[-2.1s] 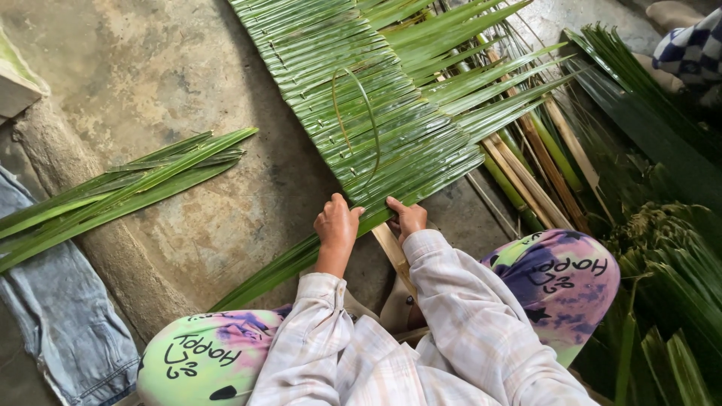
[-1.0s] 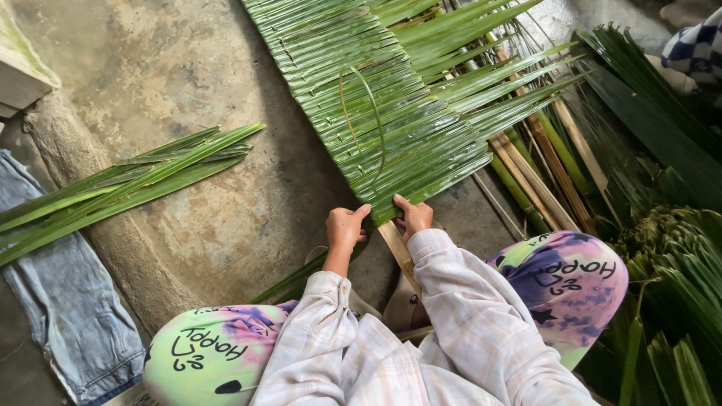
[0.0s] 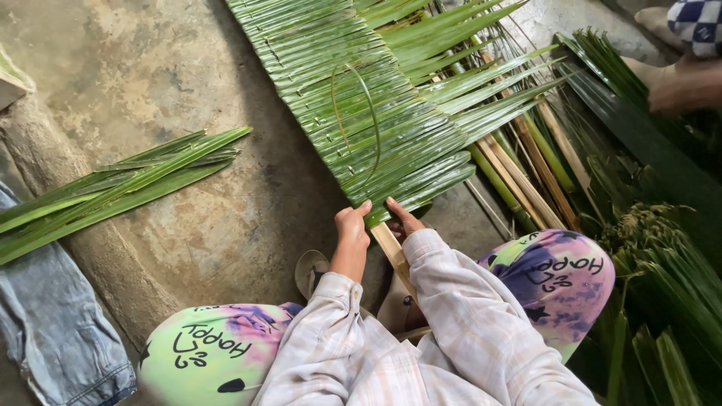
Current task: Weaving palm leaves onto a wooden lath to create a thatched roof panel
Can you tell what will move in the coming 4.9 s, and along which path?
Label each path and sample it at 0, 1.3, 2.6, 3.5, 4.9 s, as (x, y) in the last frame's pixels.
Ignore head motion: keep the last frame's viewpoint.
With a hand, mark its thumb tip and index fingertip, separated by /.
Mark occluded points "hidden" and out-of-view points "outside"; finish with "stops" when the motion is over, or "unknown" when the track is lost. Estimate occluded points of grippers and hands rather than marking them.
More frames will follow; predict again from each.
palm thatch panel on wooden lath: (355, 96) (355, 98) (358, 101) (364, 113) (362, 108)
long green palm leaf: (412, 194) (425, 185) (422, 189) (415, 181) (415, 184)
left hand: (370, 200)/(361, 206) (369, 201)/(363, 204) (348, 204)/(354, 206) (353, 200)/(356, 206) (338, 180)/(332, 184)
right hand: (383, 195)/(392, 209) (409, 168)/(417, 181) (417, 181)/(423, 197) (411, 170)/(414, 182) (375, 176)/(384, 185)

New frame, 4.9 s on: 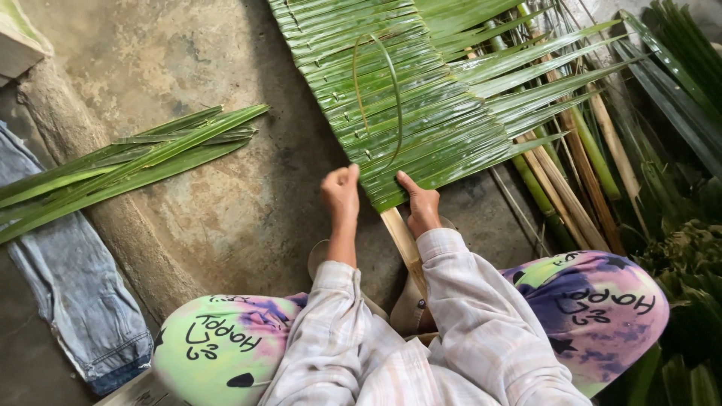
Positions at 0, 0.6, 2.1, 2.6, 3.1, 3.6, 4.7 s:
palm thatch panel on wooden lath: (389, 90) (378, 83) (393, 102) (398, 102) (389, 101) stops
thin green stitching strip: (388, 59) (382, 59) (418, 187) (418, 201) (387, 146) (383, 178) (385, 176)
left hand: (358, 168)/(351, 171) (367, 124)/(363, 125) (376, 183)/(373, 182) (381, 178)/(378, 173) (361, 202)/(367, 191) (374, 226)/(372, 215) (371, 208)/(383, 206)
right hand: (398, 166)/(406, 176) (394, 173)/(405, 180) (383, 176)/(397, 177) (391, 180)/(403, 183) (387, 176)/(398, 181) stops

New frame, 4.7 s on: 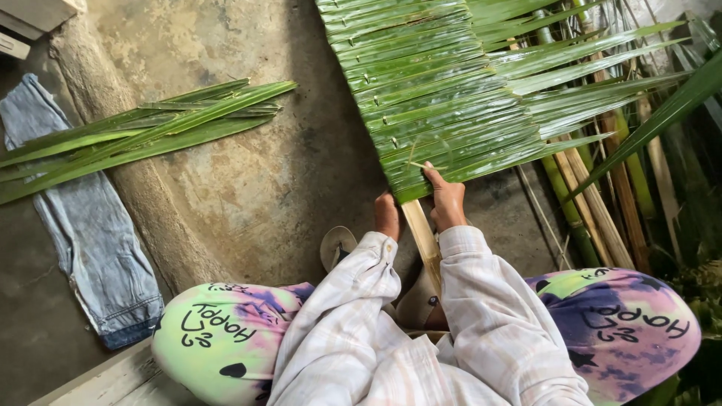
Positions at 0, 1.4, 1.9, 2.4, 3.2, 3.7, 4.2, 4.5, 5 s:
palm thatch panel on wooden lath: (429, 90) (432, 86) (432, 82) (429, 67) (427, 73) (427, 70) (418, 67) stops
thin green stitching strip: (414, 162) (412, 154) (436, 153) (397, 80) (409, 120) (421, 98) (425, 84) (432, 70) (445, 74)
long green palm leaf: (468, 169) (478, 163) (481, 162) (481, 165) (473, 153) (472, 160) (464, 156) stops
left hand: (394, 194)/(406, 193) (415, 174)/(410, 170) (428, 134)/(427, 136) outside (395, 125)/(393, 120) (430, 185)/(422, 192) (436, 185)/(431, 190) (450, 181)/(443, 170) (460, 191)/(449, 216)
right hand: (419, 161)/(428, 165) (415, 156)/(423, 166) (414, 158)/(425, 166) (416, 160)/(420, 165) (412, 154)/(422, 162) (416, 158)/(423, 169) (418, 161)/(420, 174) (420, 157)/(423, 172) (416, 143)/(422, 161)

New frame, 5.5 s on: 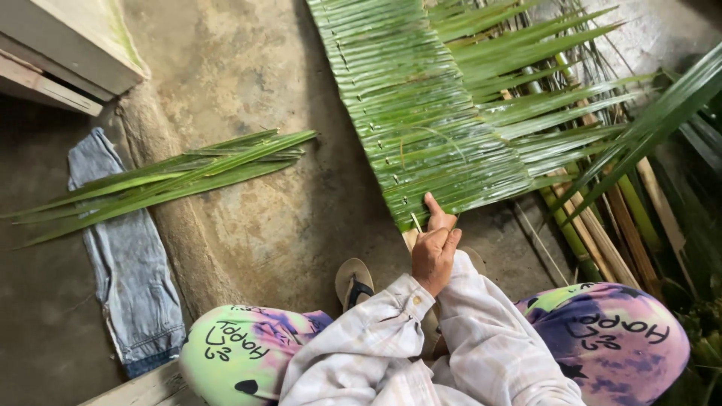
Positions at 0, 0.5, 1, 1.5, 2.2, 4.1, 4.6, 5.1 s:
palm thatch panel on wooden lath: (408, 111) (406, 105) (400, 92) (391, 107) (440, 164) stops
thin green stitching strip: (438, 135) (449, 147) stops
left hand: (460, 229)/(449, 252) (434, 288)/(416, 253) (326, 266)/(312, 242) (337, 266)/(328, 242) (328, 271)/(321, 243) (298, 248)/(295, 223) (310, 268)/(303, 243) (305, 260)/(299, 242)
right hand: (426, 193)/(434, 206) (433, 182)/(438, 204) (452, 198)/(449, 208) (431, 257)/(429, 255) outside/(717, 327) outside unknown

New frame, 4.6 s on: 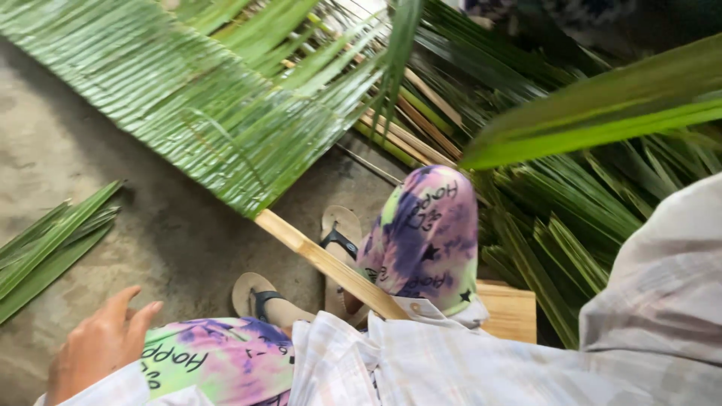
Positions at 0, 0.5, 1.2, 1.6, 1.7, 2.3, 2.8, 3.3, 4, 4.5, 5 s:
long green palm leaf: hidden hidden (275, 212) (225, 241) (213, 251) (149, 243) (193, 237) (159, 235) (186, 246) (182, 247) (184, 262)
long green palm leaf: hidden hidden (290, 226) (281, 243) (278, 246) (268, 247) (274, 243) (282, 261) (288, 260) (279, 258) (278, 257)
left hand: (154, 308)/(138, 291) (142, 304)/(125, 291) (282, 209)/(268, 191) (251, 210)/(239, 194) (249, 210)/(241, 198) (223, 210)/(214, 209) (231, 212)/(220, 210) (200, 213)/(191, 214) (217, 226)/(206, 222) (211, 228)/(202, 228) (216, 246)/(210, 243)

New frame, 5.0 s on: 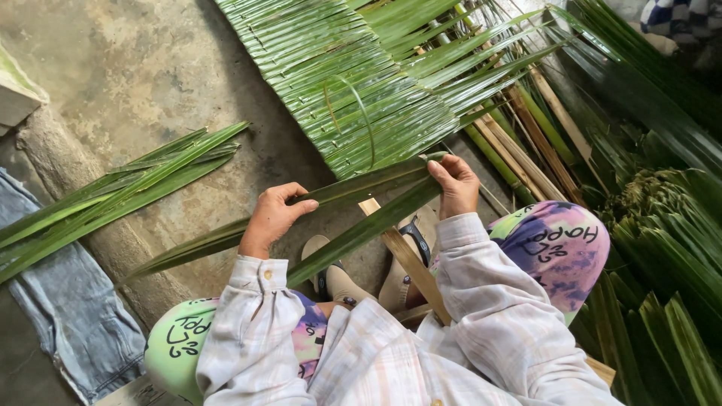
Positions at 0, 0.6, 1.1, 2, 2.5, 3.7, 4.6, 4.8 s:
long green palm leaf: (288, 210) (281, 214) (289, 211) (327, 211) (363, 198) (349, 207) (359, 214) (359, 214)
long green palm leaf: (361, 232) (360, 231) (359, 233) (366, 232) (359, 224) (358, 220) (363, 200) (363, 200)
left hand: (316, 205)/(312, 201) (316, 204)/(312, 201) (314, 199)/(309, 196) (350, 200)/(347, 196) (376, 212)/(363, 203) (359, 194)/(354, 190) (368, 190)/(361, 186) (369, 190)/(362, 187)
right hand: (432, 163)/(441, 156) (437, 190)/(426, 170) (400, 211)/(400, 191) (431, 176)/(433, 181) (435, 170)/(435, 177) (388, 196)/(393, 190) (388, 194)/(390, 194) (388, 194)/(389, 196)

